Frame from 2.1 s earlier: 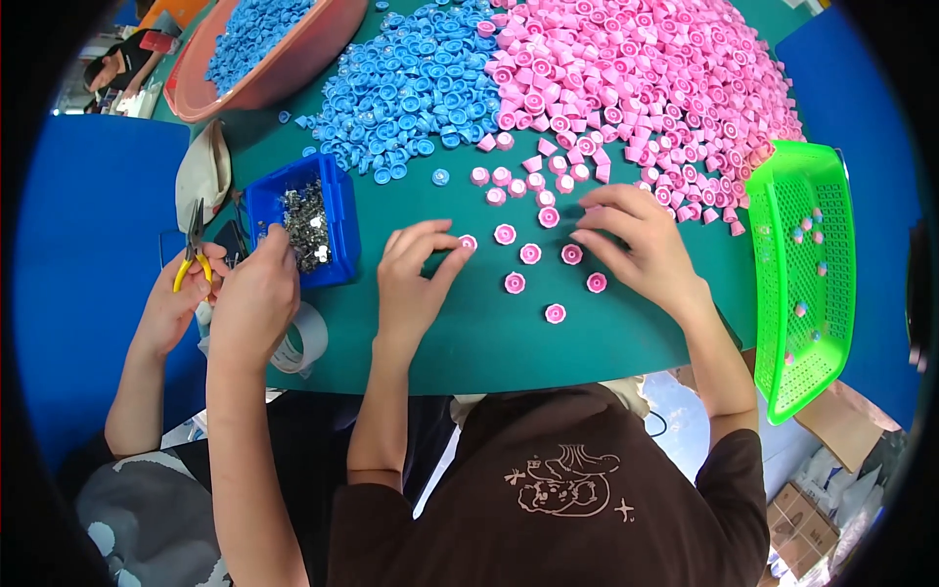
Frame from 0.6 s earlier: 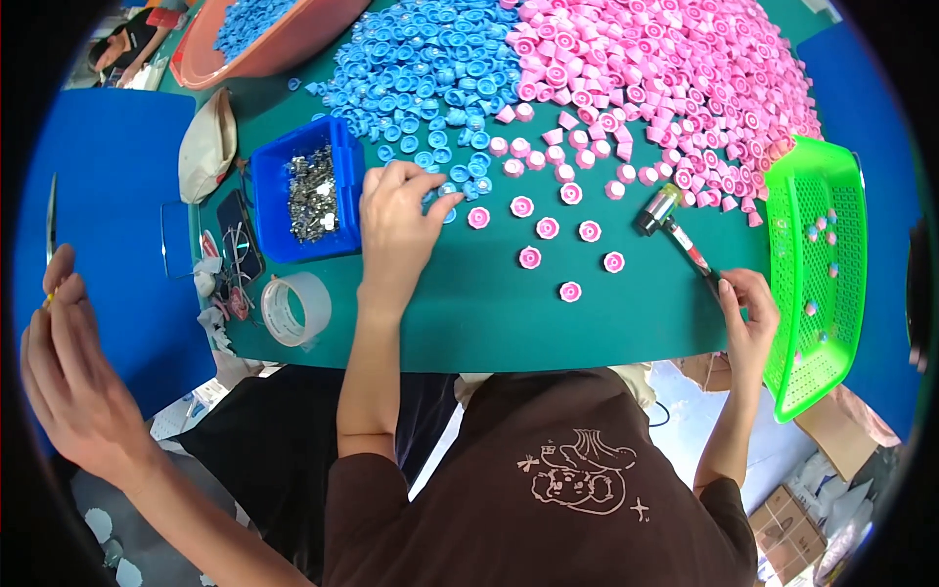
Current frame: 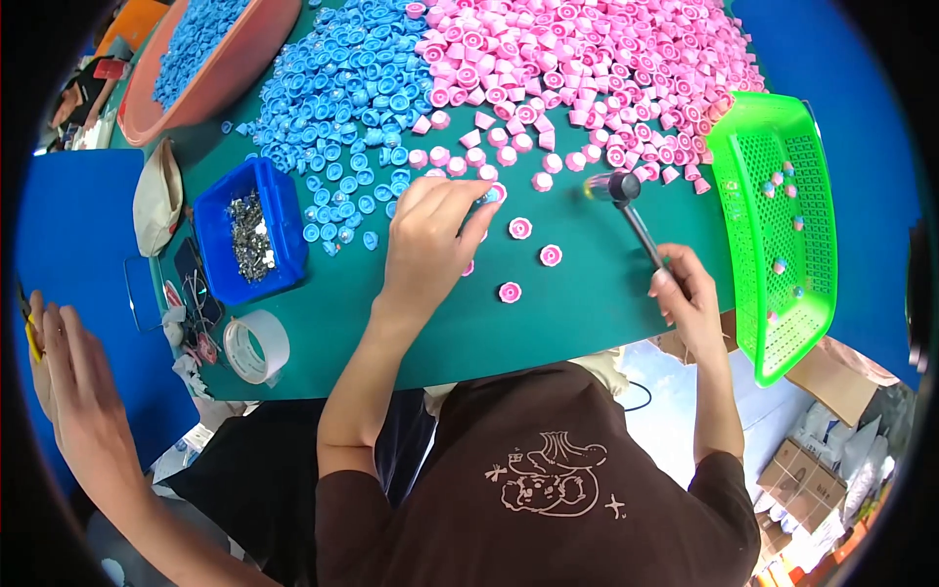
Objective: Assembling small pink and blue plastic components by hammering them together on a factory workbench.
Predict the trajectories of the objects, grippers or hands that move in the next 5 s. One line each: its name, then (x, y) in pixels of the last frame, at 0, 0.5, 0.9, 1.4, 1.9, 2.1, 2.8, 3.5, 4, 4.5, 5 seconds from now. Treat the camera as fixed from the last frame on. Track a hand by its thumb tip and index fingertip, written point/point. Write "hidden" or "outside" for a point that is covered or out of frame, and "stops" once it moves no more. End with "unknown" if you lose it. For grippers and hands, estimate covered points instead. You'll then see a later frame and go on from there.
small mallet with black handle: (635, 220) (609, 216) (599, 220) (576, 213) (608, 164) (610, 178) (577, 211) (498, 229) (594, 188) (561, 237) (536, 235)
blue plastic cap: hidden hidden hidden hidden hidden (366, 206) (448, 214) stops
blue plastic cap: hidden hidden hidden hidden hidden hidden hidden hidden (417, 201) (475, 233) (479, 231)
left hand: (488, 209)/(483, 192) (498, 207)/(497, 190) (499, 208)/(496, 187) (463, 214)/(453, 177) (405, 214)/(398, 200) (388, 209)/(379, 201) (451, 225)/(441, 205) (347, 211)/(338, 202) (427, 219)/(418, 200) (472, 248)/(466, 226) (329, 244)/(320, 235)
right hand: (652, 275)/(654, 256) (633, 279)/(633, 252) (624, 276)/(627, 250) (611, 265)/(608, 218) (630, 239)/(630, 197) (631, 245)/(631, 203) (608, 280)/(609, 235) (571, 276)/(544, 237) (626, 257)/(621, 214) (608, 292)/(599, 248) (598, 291)/(584, 247)

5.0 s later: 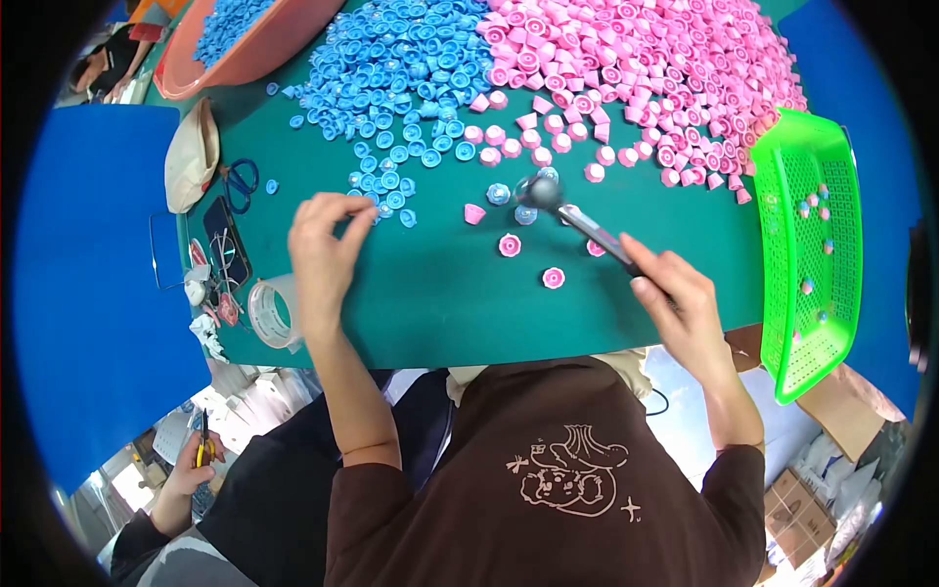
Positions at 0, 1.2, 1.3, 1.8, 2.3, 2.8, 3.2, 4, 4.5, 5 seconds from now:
small mallet with black handle: (582, 223) (614, 249) (614, 246) (676, 206) (665, 227) (600, 266) (568, 277) (650, 202) (651, 234) (636, 263)
blue plastic cap: hidden hidden hidden (418, 159) (475, 276) (510, 245) stops
blue plastic cap: hidden hidden hidden hidden hidden hidden hidden (416, 163) (462, 204) (552, 276)
left hand: (369, 212)/(360, 201) (478, 212)/(468, 191) (403, 189)/(394, 181) (418, 163)/(409, 156) (465, 285)/(461, 269) (506, 256)/(498, 237) (487, 257)/(472, 235) (415, 173)/(410, 157) (461, 221)/(452, 201) (546, 286)/(552, 261)
right hand: (639, 286)/(629, 240) (664, 307)/(660, 266) (664, 303)/(657, 261) (696, 279)/(698, 237) (686, 295)/(686, 254) (639, 322)/(635, 281) (620, 320)/(607, 279) (676, 277)/(677, 231) (672, 301)/(674, 258) (660, 326)/(661, 286)

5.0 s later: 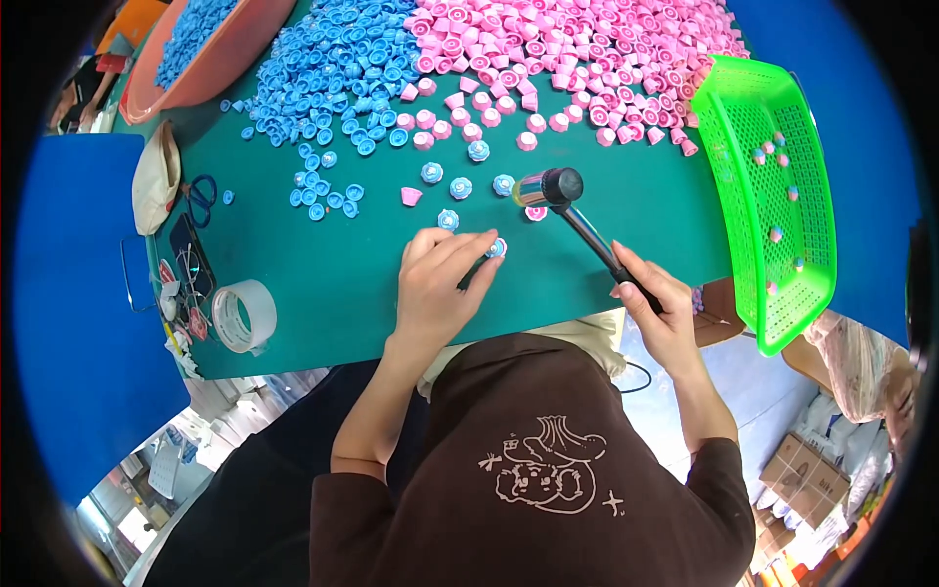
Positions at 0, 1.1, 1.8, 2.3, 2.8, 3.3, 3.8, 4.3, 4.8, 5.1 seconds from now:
small mallet with black handle: (582, 226) (544, 265) (608, 191) (622, 195) (607, 222) (617, 208) (636, 174) (628, 167) (620, 171) (629, 171)
blue plastic cap: hidden hidden (332, 157) (532, 212) (538, 212) (538, 212) hidden hidden hidden hidden
bunch of assembled pink and blue pieces: hidden hidden hidden hidden hidden hidden (522, 216) (491, 245) (468, 174) (452, 147)
left hand: (494, 262)/(494, 234) (481, 273)/(469, 234) (339, 163)/(325, 153) (529, 227)/(529, 206) (534, 231)/(535, 200) (485, 231)/(457, 159) (544, 233)/(535, 199) (496, 250)/(490, 226) (479, 183)/(468, 158) (471, 164)/(457, 138)
right hand: (617, 287)/(613, 245) (609, 316)/(591, 277) (638, 263)/(635, 219) (646, 263)/(646, 220) (640, 283)/(639, 242) (642, 270)/(644, 228) (651, 245)/(654, 206) (648, 236)/(648, 195) stops

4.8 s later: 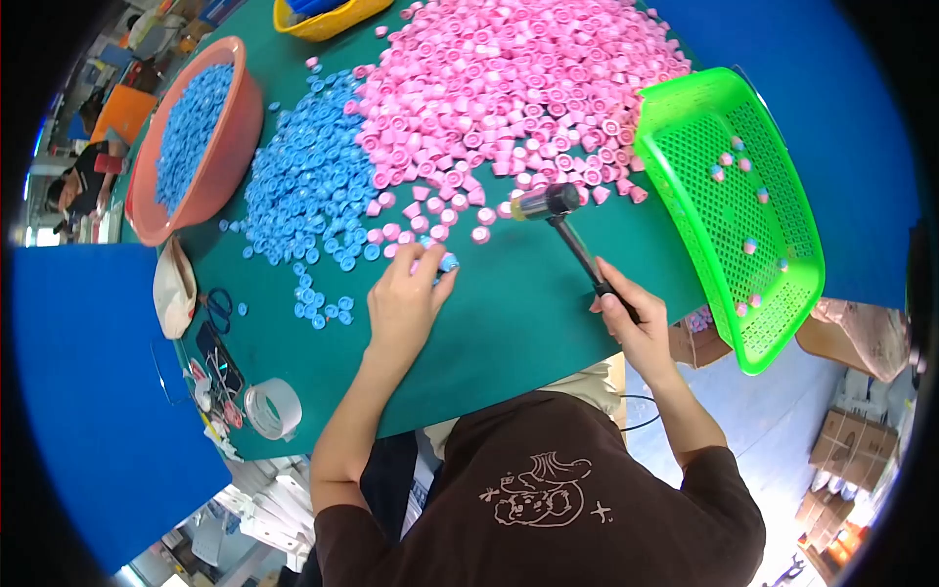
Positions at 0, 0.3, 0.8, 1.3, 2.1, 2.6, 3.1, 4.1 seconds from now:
small mallet with black handle: (571, 239) (588, 238) (596, 239) (651, 219) (623, 217) (530, 230) (508, 186) (530, 197)
bunch of assembled pink and blue pieces: (443, 263) (425, 241) (431, 243) (440, 251) (757, 159) (744, 182) stops
left hand: (451, 274)/(436, 255) (440, 258)/(423, 238) (441, 259)/(433, 234) (447, 267)/(453, 242) (777, 205)/(774, 170) (371, 128)/(361, 111) (343, 206)/(334, 172) (400, 231)/(390, 220)
right hand: (603, 298)/(598, 257) (607, 297)/(601, 257) (611, 297)/(606, 257) (641, 285)/(635, 245) (628, 293)/(623, 257) (588, 285)/(576, 252) (571, 251)/(564, 220) (585, 264)/(577, 237)

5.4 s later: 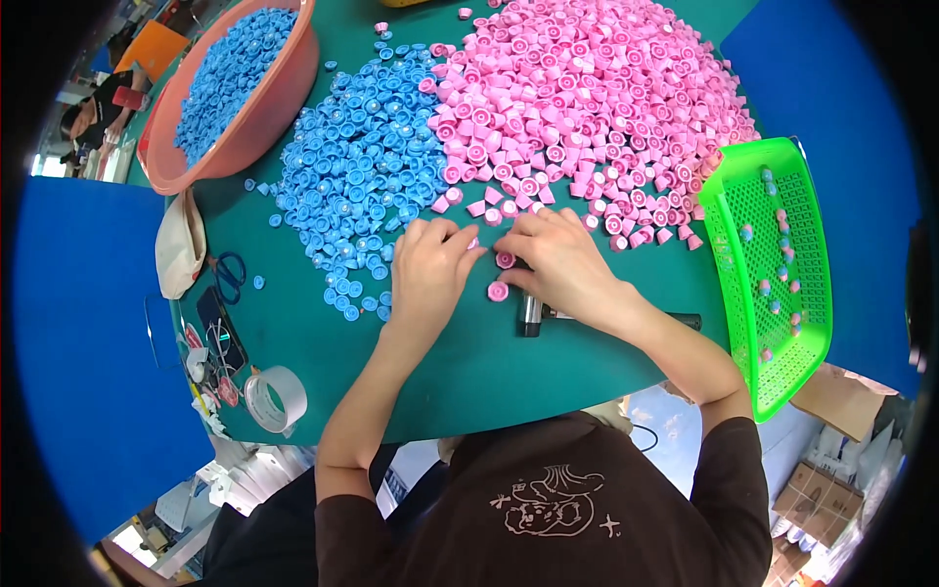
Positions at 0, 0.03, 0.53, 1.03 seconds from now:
pink plastic cup: (472, 244) (472, 244) (458, 294) (465, 309)
pink plastic cup: hidden hidden (520, 232) (473, 257)
left hand: (472, 249)/(469, 236) (471, 249)/(469, 236) (464, 302)/(457, 289) (453, 281)/(447, 271)
right hand: (510, 267)/(504, 248) (511, 269)/(505, 249) (526, 249)/(511, 221) (483, 271)/(480, 260)

